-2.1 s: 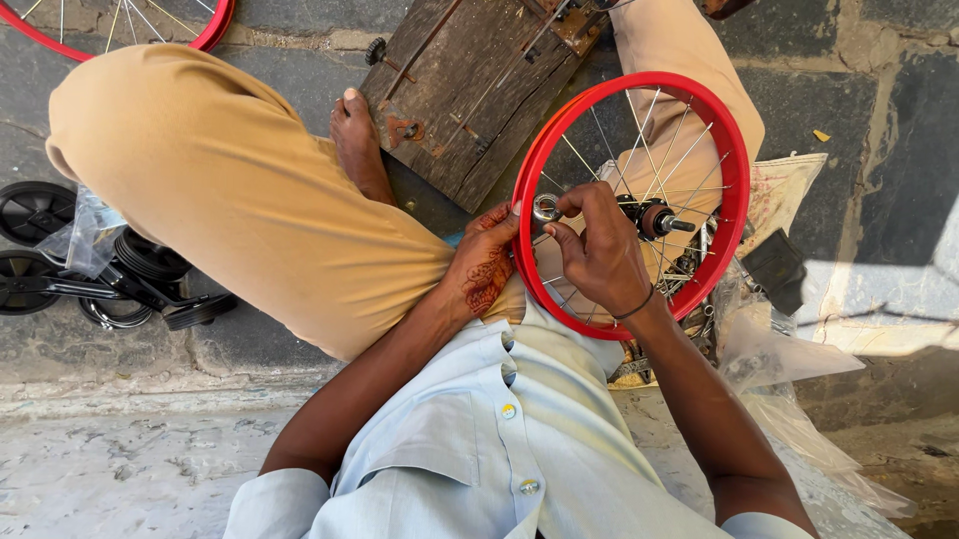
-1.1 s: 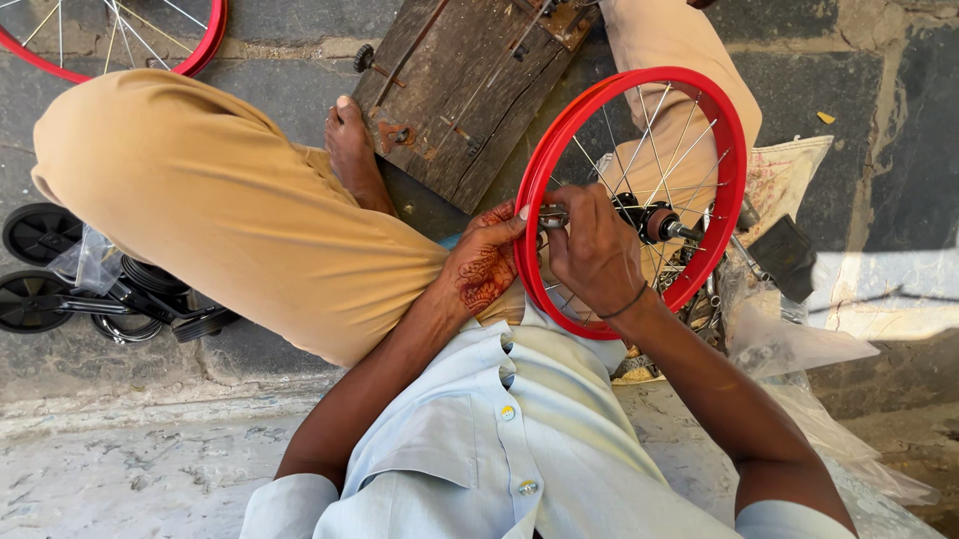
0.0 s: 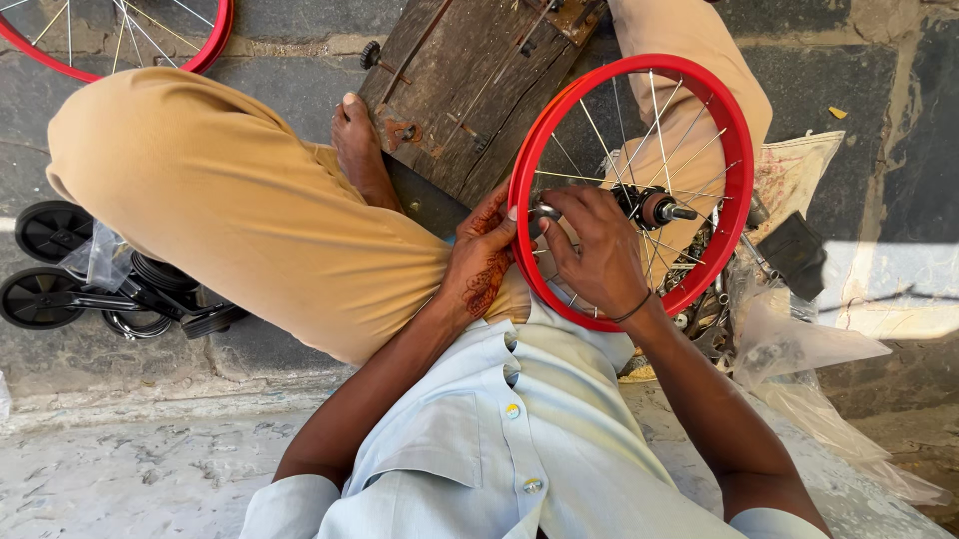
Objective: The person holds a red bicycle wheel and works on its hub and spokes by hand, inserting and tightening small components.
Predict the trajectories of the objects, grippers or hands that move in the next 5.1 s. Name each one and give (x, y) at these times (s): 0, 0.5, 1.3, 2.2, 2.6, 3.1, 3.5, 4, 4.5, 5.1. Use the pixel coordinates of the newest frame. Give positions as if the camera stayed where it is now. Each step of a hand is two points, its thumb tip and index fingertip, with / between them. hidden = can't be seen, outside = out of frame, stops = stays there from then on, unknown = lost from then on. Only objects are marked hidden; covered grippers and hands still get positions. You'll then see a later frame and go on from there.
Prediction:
round metal spoke wrench: (547, 211) (545, 213) (543, 212) (571, 218) (555, 233) stops
left hand: (514, 211)/(517, 178) (519, 217)/(532, 214) (515, 214)/(530, 203) (522, 222)/(527, 197) (523, 226)/(530, 201) (520, 221)/(533, 226) (519, 219)/(536, 218) (523, 225)/(537, 219) (522, 217)/(536, 219) (525, 221)/(544, 214)
right hand: (547, 223)/(549, 193) (539, 222)/(551, 198) (538, 228)/(550, 209) (563, 234)/(576, 216) (556, 251)/(558, 206) (562, 238)/(558, 216) (560, 231)/(556, 210) (554, 245)/(557, 222) (554, 244)/(559, 206) (554, 240)/(561, 216)

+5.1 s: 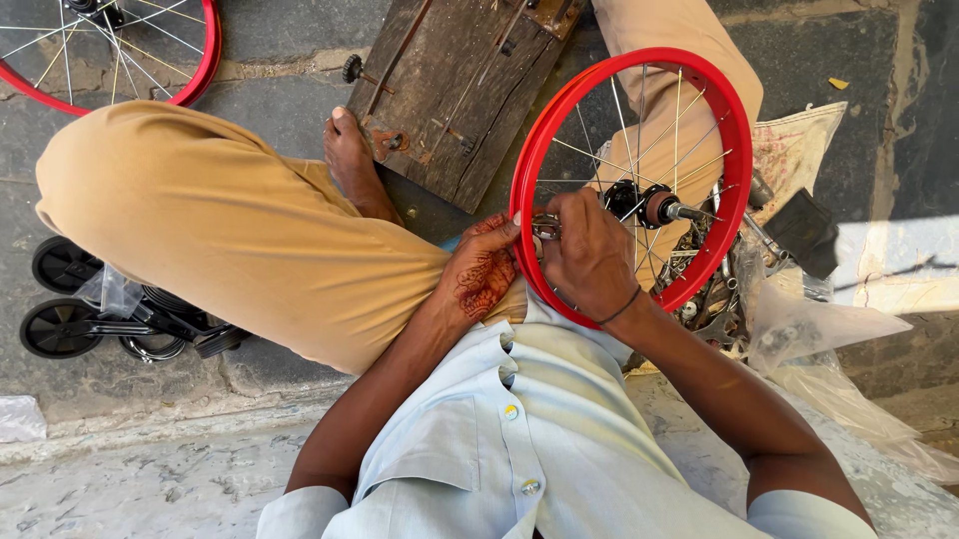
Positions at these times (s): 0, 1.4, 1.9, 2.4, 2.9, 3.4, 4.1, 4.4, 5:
red spoked bicycle wheel: (634, 192) (636, 189) (635, 201) (634, 202) (627, 200) (631, 191) (631, 199) (630, 200) (605, 227)
round metal spoke wrench: (545, 226) (541, 216) (538, 220) (541, 216) (530, 213) (548, 193) (540, 216) (541, 211) (520, 228)
left hand: (521, 217)/(540, 209) (514, 209)/(524, 185) (518, 215)/(528, 214) (513, 214)/(526, 207) (511, 209)/(519, 203) (526, 225)/(526, 182) (512, 211)/(520, 190) (510, 218)/(524, 209) (488, 227)/(503, 211)
right hand: (550, 235)/(555, 210) (549, 228)/(543, 205) (541, 233)/(547, 207) (535, 240)/(541, 220) (527, 224)/(536, 202) (536, 198)/(547, 189) (545, 232)/(549, 194) (541, 238)/(540, 201) (530, 268)/(540, 247)

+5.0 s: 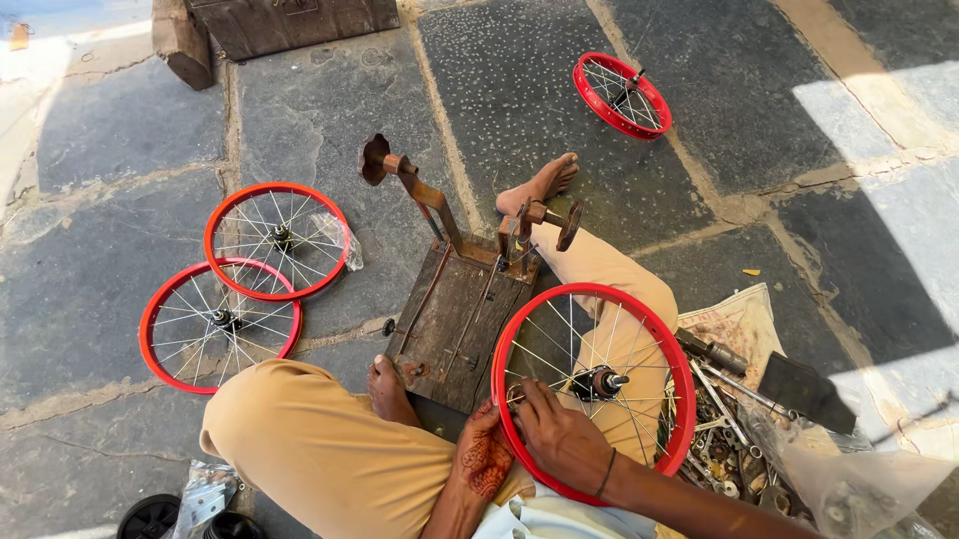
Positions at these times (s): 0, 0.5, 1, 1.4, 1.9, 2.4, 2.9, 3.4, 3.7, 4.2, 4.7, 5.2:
red spoked bicycle wheel: (595, 389) (599, 387) (590, 390) (595, 385) (597, 377) (602, 369) (589, 356) stops
round metal spoke wrench: (515, 395) (528, 380) (524, 408) (520, 396) (518, 389) (525, 381) (512, 379) (515, 377) (516, 367) (540, 397) (521, 394) (528, 387)
left hand: (501, 407)/(511, 392) (495, 404)/(508, 389) (497, 420)/(498, 394) (499, 413)/(510, 398) (504, 404)/(512, 389) (515, 394)/(523, 385) (505, 393)/(513, 382) (503, 388)/(507, 385) (498, 382)/(510, 374) (524, 406)/(518, 371) (516, 395)/(527, 394) (514, 391)/(528, 381)
right hand: (532, 428)/(532, 406) (525, 395)/(531, 380) (525, 414)/(523, 393) (523, 410)/(524, 400) (530, 409)/(520, 371) (524, 396)/(523, 372) (519, 399)/(521, 382) (517, 383)/(521, 366) (515, 380)/(520, 365) (544, 414)/(538, 390) (527, 405)/(528, 390) (528, 392)/(531, 373)

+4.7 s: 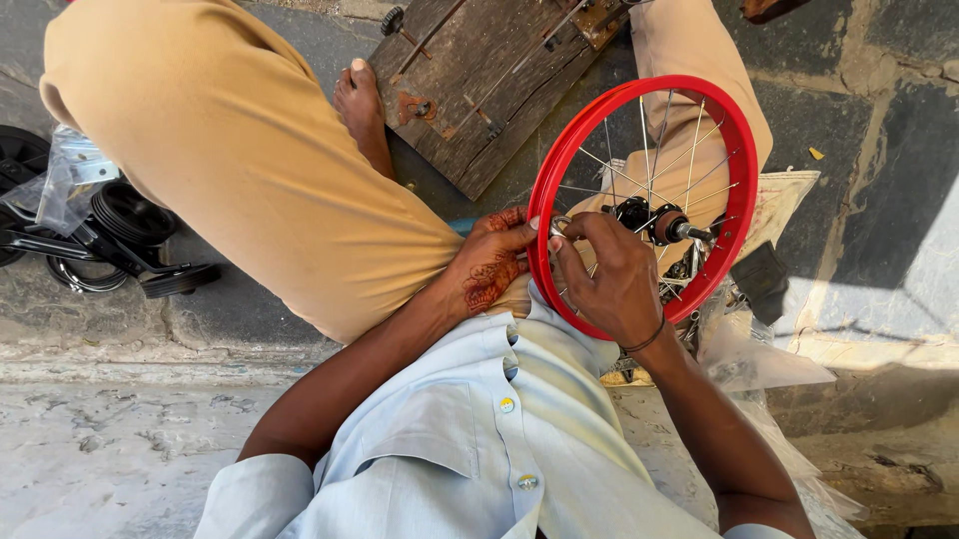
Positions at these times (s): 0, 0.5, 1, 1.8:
red spoked bicycle wheel: (646, 210) (649, 210) (652, 211) (664, 198)
round metal spoke wrench: (560, 228) (569, 222) (568, 221) (590, 199)
left hand: (539, 219)/(550, 222) (539, 213)/(558, 208) (541, 209)/(559, 215) (547, 231)/(554, 192)
right hand: (560, 243)/(572, 228) (565, 226)/(581, 206) (564, 231)/(580, 219) (586, 211)/(599, 197)

